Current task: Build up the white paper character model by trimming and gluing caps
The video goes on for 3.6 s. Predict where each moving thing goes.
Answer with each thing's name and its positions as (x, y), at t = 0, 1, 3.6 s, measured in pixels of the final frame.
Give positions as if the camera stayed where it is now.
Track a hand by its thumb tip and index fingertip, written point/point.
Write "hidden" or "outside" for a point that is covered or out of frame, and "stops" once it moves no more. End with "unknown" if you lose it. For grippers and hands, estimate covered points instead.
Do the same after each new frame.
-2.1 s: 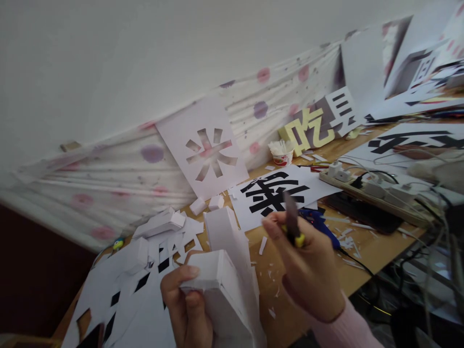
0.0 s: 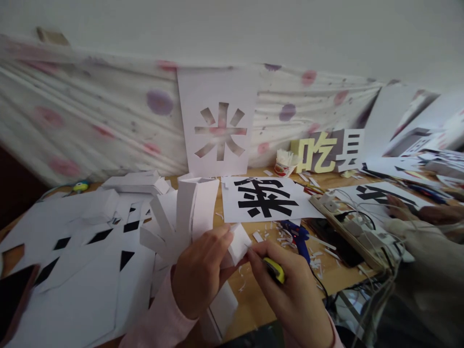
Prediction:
white 3D paper character model: (192, 237) (185, 230) (164, 272)
yellow utility knife: (270, 266) (300, 245) (286, 263)
left hand: (242, 253)/(237, 234) (235, 262)/(238, 251) (156, 328)/(162, 309)
right hand: (251, 261)/(248, 268) (280, 236)/(275, 236) (267, 259)/(264, 253)

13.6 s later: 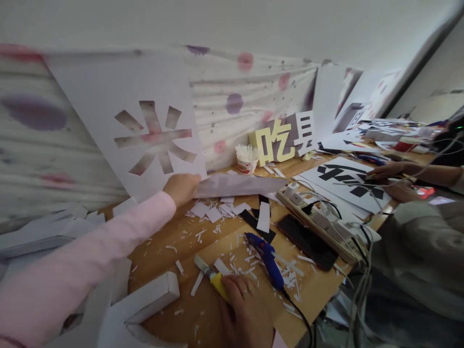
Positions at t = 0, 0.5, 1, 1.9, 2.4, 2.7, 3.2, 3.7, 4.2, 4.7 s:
white 3D paper character model: (110, 324) (110, 324) (110, 324) outside outside hidden hidden hidden hidden hidden
white sheet with printed black character: (236, 185) (213, 173) (236, 183) (229, 204) stops
small white paper cap piece: hidden hidden (199, 205) outside outside hidden hidden hidden hidden hidden
left hand: (199, 192)/(197, 184) (210, 211)/(212, 203) (199, 218)/(200, 205) outside outside/(170, 340) outside/(56, 322) unknown
right hand: (228, 296)/(220, 281) (228, 296)/(220, 280) (224, 289)/(223, 280) outside/(185, 332) outside/(167, 337) unknown

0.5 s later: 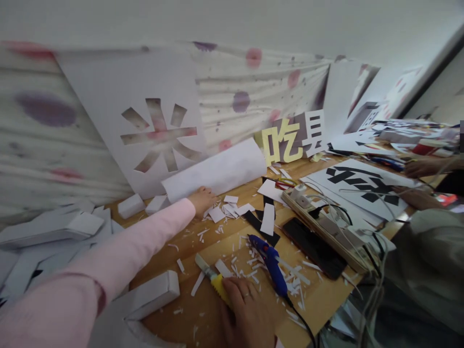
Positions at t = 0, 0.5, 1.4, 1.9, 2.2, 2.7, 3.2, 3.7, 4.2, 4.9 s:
white 3D paper character model: (116, 324) (116, 324) outside outside hidden hidden hidden hidden hidden outside
white sheet with printed black character: (218, 172) (241, 184) (233, 204) stops
small white paper cap piece: hidden (203, 205) outside outside hidden hidden hidden hidden hidden (124, 246)
left hand: (214, 211)/(216, 202) (202, 217)/(204, 204) outside outside/(168, 341) outside/(48, 325) unknown
right hand: (229, 299)/(221, 282) (225, 292)/(224, 283) outside/(184, 332) outside/(166, 337) unknown

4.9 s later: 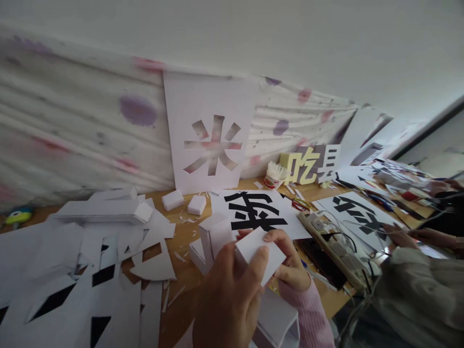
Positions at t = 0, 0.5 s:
white 3D paper character model: (254, 304) (233, 278)
small white paper cap piece: (260, 254) (234, 233)
left hand: (251, 272)/(265, 246) (229, 253)/(228, 230)
right hand: (273, 275)/(264, 242) (243, 248)/(238, 220)

